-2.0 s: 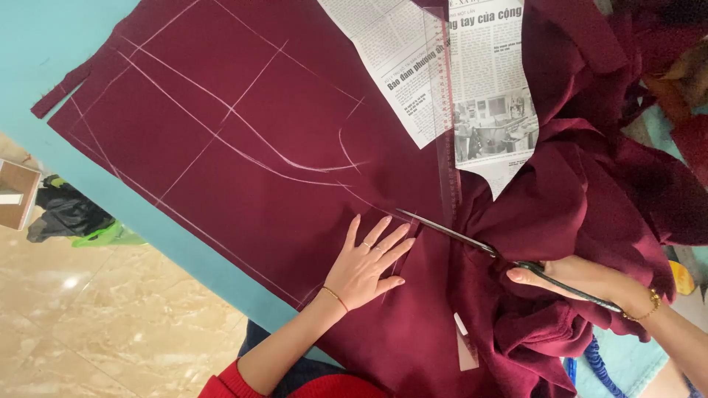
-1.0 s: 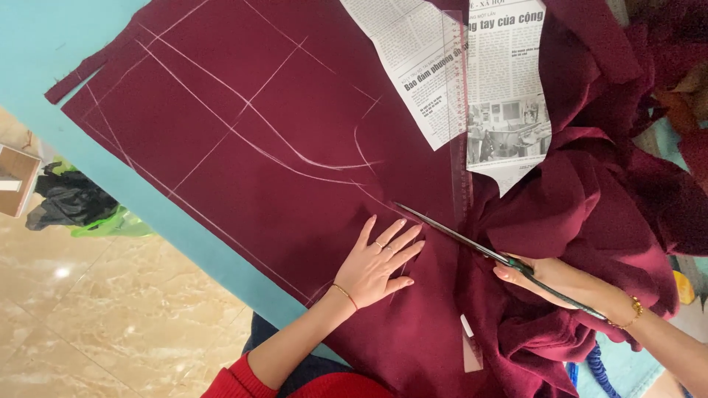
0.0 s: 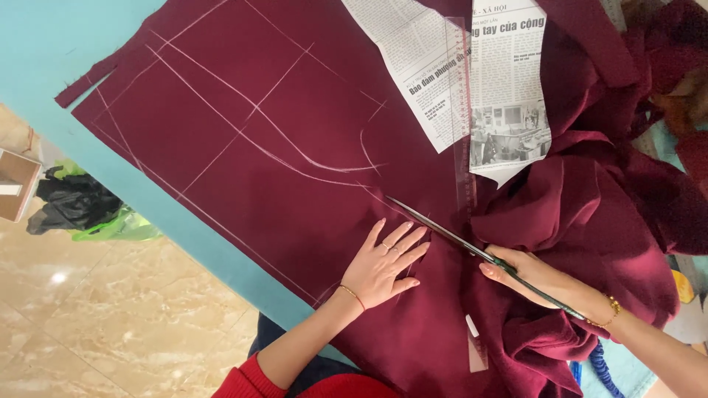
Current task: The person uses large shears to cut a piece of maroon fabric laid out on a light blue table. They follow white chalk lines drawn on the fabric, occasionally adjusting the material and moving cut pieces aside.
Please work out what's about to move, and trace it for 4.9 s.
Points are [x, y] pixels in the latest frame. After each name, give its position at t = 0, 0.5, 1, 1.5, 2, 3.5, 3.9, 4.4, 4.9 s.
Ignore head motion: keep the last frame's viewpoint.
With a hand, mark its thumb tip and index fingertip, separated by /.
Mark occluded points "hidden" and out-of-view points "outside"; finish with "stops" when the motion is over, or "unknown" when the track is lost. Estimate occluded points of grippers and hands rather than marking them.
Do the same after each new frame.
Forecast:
large black-handled shears: [487, 256] [470, 251] [458, 249] [455, 250] [460, 218] [425, 197] [417, 204] [400, 210] [378, 208]
left hand: [419, 282]/[430, 243] [418, 281]/[430, 244] [418, 282]/[430, 244] [419, 282]/[430, 244] [399, 265]/[404, 219] [398, 265]/[403, 223] [399, 267]/[403, 225] [397, 269]/[402, 226] [396, 269]/[398, 229]
right hand: [480, 268]/[492, 277] [461, 260]/[472, 271] [447, 260]/[458, 272] [445, 253]/[460, 270] [463, 233]/[464, 243] [422, 211]/[439, 214] [411, 219]/[429, 221] [393, 219]/[403, 230] [375, 215]/[383, 229]

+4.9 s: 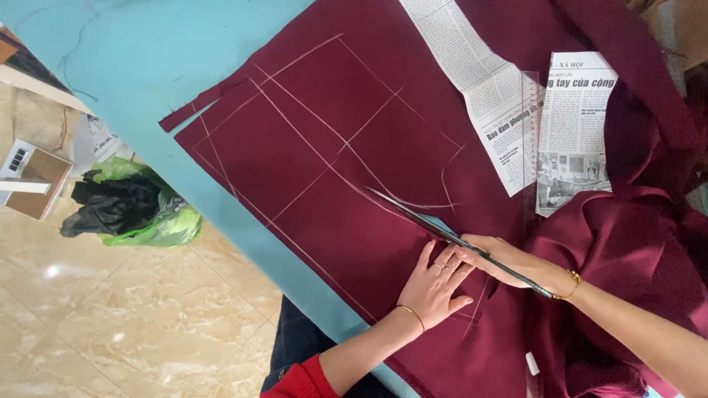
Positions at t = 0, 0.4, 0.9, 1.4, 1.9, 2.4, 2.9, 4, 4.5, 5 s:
large black-handled shears: [459, 241] [441, 236] [429, 233] [404, 215] [377, 196] [366, 183] [352, 173] [335, 150] [325, 138] [322, 134]
left hand: [472, 301]/[473, 262] [471, 301]/[464, 268] [472, 300]/[465, 271] [474, 298]/[473, 246] [471, 299]/[464, 277] [471, 297]/[473, 261] [407, 312]/[418, 298] [261, 141]/[237, 106] stops
right hand: [458, 249]/[462, 261] [436, 248]/[447, 260] [427, 243]/[433, 256] [399, 220]/[419, 243] [370, 204]/[380, 219] [356, 185]/[371, 206] [350, 179]/[355, 205] [322, 150]/[341, 181] [311, 140]/[331, 168] [314, 138]/[335, 165]

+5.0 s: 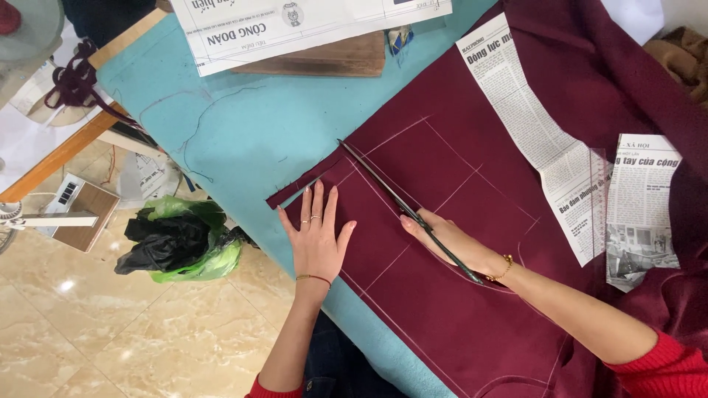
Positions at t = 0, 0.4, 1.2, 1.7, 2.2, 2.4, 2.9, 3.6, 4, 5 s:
large black-handled shears: [412, 212] [414, 213] outside [383, 355] [333, 299] [333, 297] [337, 298] [329, 319] [321, 330] outside
long chalk-marked maroon fabric panel: [438, 296] [438, 296] [438, 296] [435, 310] [424, 304] [423, 302] [421, 301] [415, 296] [415, 296] [422, 286]
narrow maroon fabric scrap: [289, 190] [289, 190] [326, 170] [312, 193] [315, 194] [314, 193] [315, 195] [207, 241] [239, 229] hidden
left hand: [356, 220]/[336, 187] [351, 215]/[333, 187] [322, 171]/[316, 178] [307, 213]/[304, 215] [304, 220]/[298, 220] [304, 219]/[298, 221] [303, 220]/[298, 223] [201, 241]/[198, 247] [240, 237]/[239, 219] [322, 190]/[309, 163]
right hand: [407, 218]/[422, 240] [407, 216]/[421, 239] outside [400, 362]/[373, 333] [342, 301]/[324, 290] [345, 301]/[326, 288] [347, 295]/[327, 287] [350, 322]/[328, 302] [341, 342]/[320, 313] outside

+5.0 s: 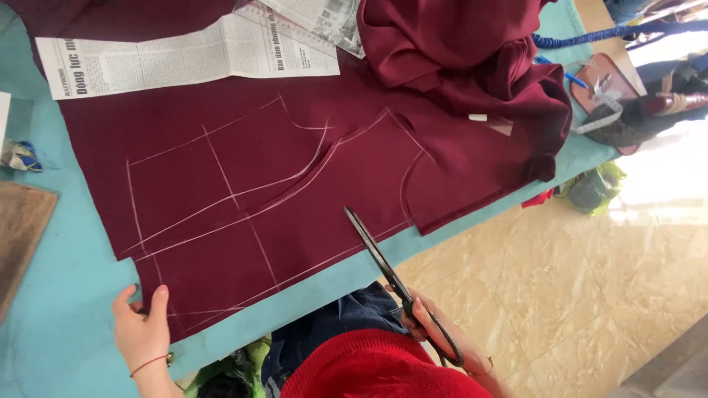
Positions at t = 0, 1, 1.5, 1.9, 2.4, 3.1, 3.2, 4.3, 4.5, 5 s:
large black-handled shears: [400, 291] [458, 137] [448, 141] [445, 145] [445, 145] hidden hidden [456, 145] [461, 149] [454, 147]
long chalk-marked maroon fabric panel: [288, 229] [291, 233] [293, 236] [305, 235] [327, 222] [66, 273] outside outside stops
left hand: [162, 289]/[135, 289] [159, 287]/[164, 304] [161, 287]/[164, 301] [170, 284]/[166, 281] [167, 279]/[176, 291] outside outside [146, 284]/[104, 278] [265, 228]/[246, 198] [348, 160]/[339, 120]
right hand: [414, 298]/[383, 289] [450, 165]/[463, 132] [452, 167]/[459, 138] [400, 141]/[413, 121] [406, 134]/[425, 147] [27, 80]/[44, 80] outside [442, 170]/[460, 146] [460, 180]/[467, 160] [463, 186]/[475, 151]

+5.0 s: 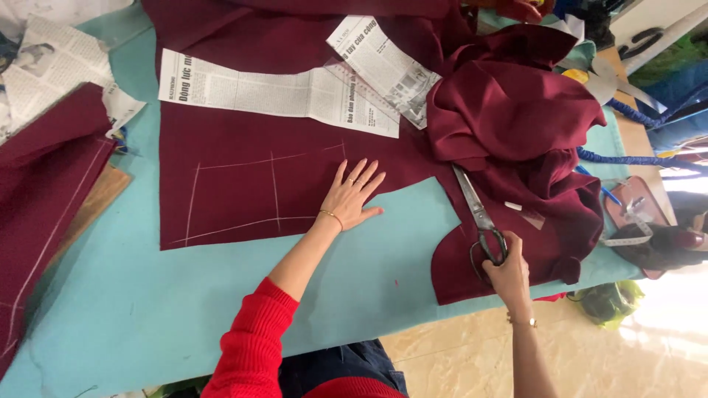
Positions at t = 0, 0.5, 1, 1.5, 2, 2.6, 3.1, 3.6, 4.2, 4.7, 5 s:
large black-handled shears: [485, 226] [450, 288] [328, 289] [298, 264] [303, 246] [307, 248] [315, 252] [326, 250] [340, 246] [343, 242] [345, 241]
left hand: [383, 212]/[385, 174] [359, 238]/[372, 216] [308, 214]/[324, 211] [318, 209]/[330, 207] [320, 208]/[332, 206] [319, 211]/[333, 205] [320, 211]/[333, 206] [321, 215]/[335, 211] stops
right hand: [486, 265]/[504, 235] [432, 316]/[433, 297] [344, 291]/[321, 274] [306, 259]/[290, 255] [311, 236]/[293, 241] [318, 241]/[293, 246] [327, 241]/[302, 252] [331, 238]/[311, 251] [339, 235]/[323, 252] [345, 230]/[327, 248] [346, 227]/[328, 247]

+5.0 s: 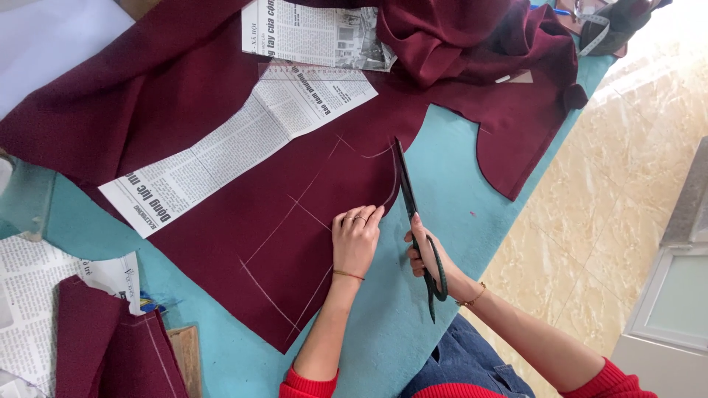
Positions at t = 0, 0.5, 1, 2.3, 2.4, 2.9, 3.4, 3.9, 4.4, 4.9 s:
large black-handled shears: [416, 224] [420, 226] [468, 188] [443, 104] [444, 103] [445, 105] [442, 109] [445, 115] [449, 120] [450, 134]
left hand: [373, 221]/[383, 208] [374, 223]/[378, 211] [382, 164]/[354, 144] [423, 164]/[388, 156] stops
right hand: [413, 214]/[405, 240] [418, 214]/[409, 241] [476, 176]/[462, 209] [455, 104]/[461, 112] [456, 105]/[464, 109] [450, 109]/[465, 102] [453, 114]/[462, 114] [448, 120]/[466, 110] [455, 127]/[474, 117] [454, 137]/[476, 136]

